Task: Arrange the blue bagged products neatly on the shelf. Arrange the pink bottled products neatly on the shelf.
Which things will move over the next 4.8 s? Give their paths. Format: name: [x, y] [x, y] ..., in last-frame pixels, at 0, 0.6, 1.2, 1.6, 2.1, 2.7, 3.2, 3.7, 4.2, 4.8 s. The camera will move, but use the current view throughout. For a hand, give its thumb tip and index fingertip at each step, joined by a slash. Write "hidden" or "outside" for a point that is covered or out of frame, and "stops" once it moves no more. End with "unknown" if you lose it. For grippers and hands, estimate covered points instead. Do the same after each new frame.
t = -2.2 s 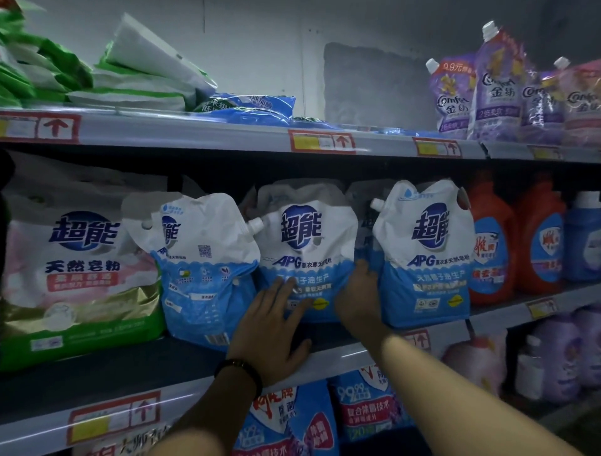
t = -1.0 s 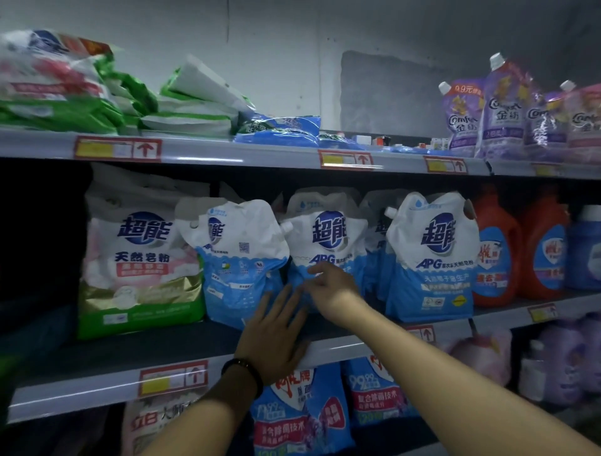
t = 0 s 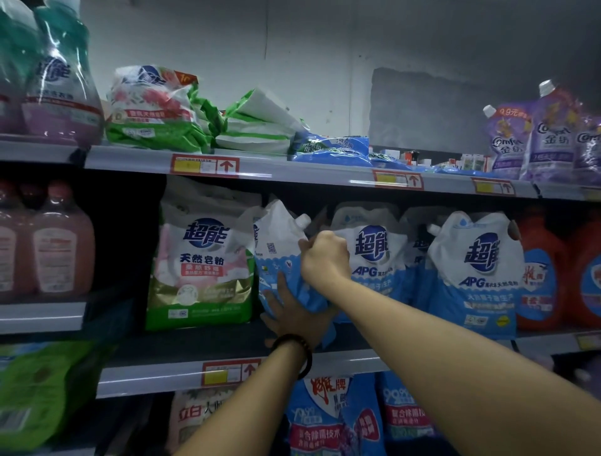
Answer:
blue and white detergent pouch: [289, 271] [282, 274] [316, 272] [355, 272] [370, 280] [367, 277] [371, 271] [369, 274] [369, 274] hidden
left hand: [339, 298]/[280, 271] [292, 294]/[278, 292] [297, 269]/[295, 281] [344, 266]/[344, 269] [353, 271]/[358, 286] [351, 282]/[353, 294] [297, 332]/[291, 340] [87, 349]/[68, 361] [70, 325]/[34, 312] [78, 326]/[42, 315]
right hand: [303, 237]/[311, 254] [282, 259]/[285, 257] [348, 285]/[361, 273] [387, 288]/[397, 272] [400, 287]/[439, 269] [371, 300]/[411, 269] [354, 318]/[399, 281] [177, 314]/[185, 317] [65, 269]/[75, 255] [41, 266]/[71, 253]

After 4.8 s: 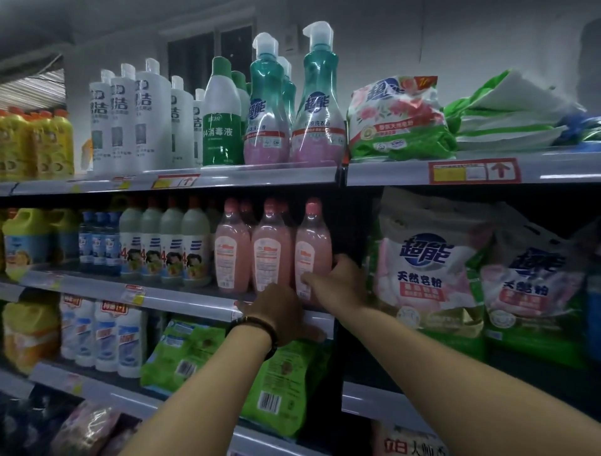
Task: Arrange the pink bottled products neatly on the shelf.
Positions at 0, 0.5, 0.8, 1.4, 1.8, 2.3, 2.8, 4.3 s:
left hand: [325, 335]/[292, 317] [328, 339]/[288, 327] [329, 335]/[286, 334] [276, 269]/[287, 225] [288, 261]/[283, 234] [265, 271]/[279, 208] [270, 256]/[284, 221] [215, 260]/[244, 212]
right hand: [301, 276]/[319, 265] [310, 262]/[315, 265] [288, 263]/[328, 263] [309, 267]/[334, 269] [312, 274]/[335, 271] [311, 272]/[335, 271] [310, 275]/[335, 270] [306, 269]/[331, 272]

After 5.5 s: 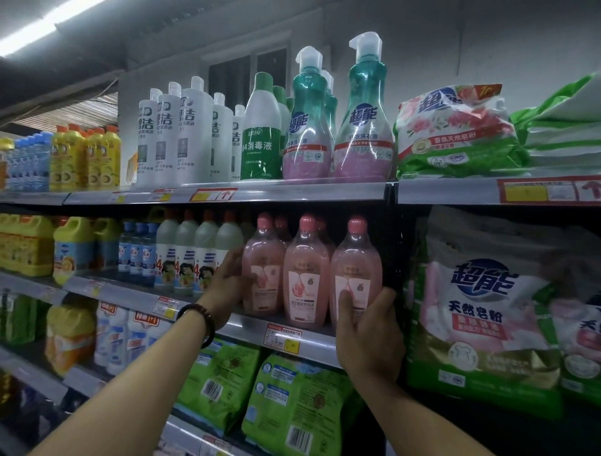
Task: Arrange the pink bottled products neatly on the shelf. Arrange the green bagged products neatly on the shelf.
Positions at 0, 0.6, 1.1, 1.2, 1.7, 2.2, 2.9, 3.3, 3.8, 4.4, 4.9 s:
green soap powder bag: [299, 406] [299, 406] [299, 406] [299, 406] [299, 406] [299, 406] [299, 411] [302, 435] outside outside outside
left hand: [255, 278]/[256, 252] [249, 279]/[256, 267] [248, 277]/[256, 265] [248, 279]/[255, 264] [292, 340]/[273, 340] outside/[303, 429] outside/[285, 403] outside/[271, 437] outside outside outside/[242, 454]
right hand: [348, 291]/[374, 300] [347, 293]/[373, 300] [347, 293]/[372, 301] [347, 291]/[370, 301] [349, 366]/[368, 356] [320, 449]/outside [304, 413]/[310, 435] [302, 418]/[294, 443] outside outside outside/[302, 453]

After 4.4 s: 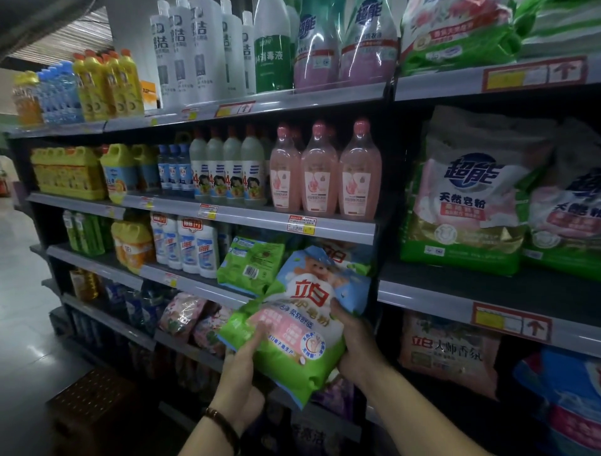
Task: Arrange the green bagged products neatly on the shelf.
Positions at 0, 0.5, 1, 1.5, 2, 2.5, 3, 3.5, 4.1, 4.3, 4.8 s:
green soap powder bag: [299, 320] [306, 304] [314, 276] [320, 279] [321, 276] stops
green soap powder bag: [252, 264] [252, 264] [252, 264] [252, 264] [252, 264] [254, 255] [260, 254] [268, 260] [238, 320] [237, 305] [243, 271]
left hand: [268, 322]/[274, 325] [288, 314]/[278, 299] [314, 309]/[295, 277] [322, 309]/[306, 280] [286, 295]/[286, 287] [290, 270]/[267, 253] [255, 256]/[258, 244] [240, 265]/[244, 250] [202, 310]/[208, 317] [198, 300]/[209, 306] [226, 292]/[207, 283]
right hand: [325, 304]/[318, 303] [315, 307]/[319, 298] [328, 271]/[332, 263] [334, 274]/[346, 276] [311, 323]/[321, 275] [306, 325]/[320, 275] [310, 321]/[319, 277] [291, 302]/[301, 289] [272, 340]/[264, 342] [267, 335]/[262, 322] [254, 284]/[265, 274]

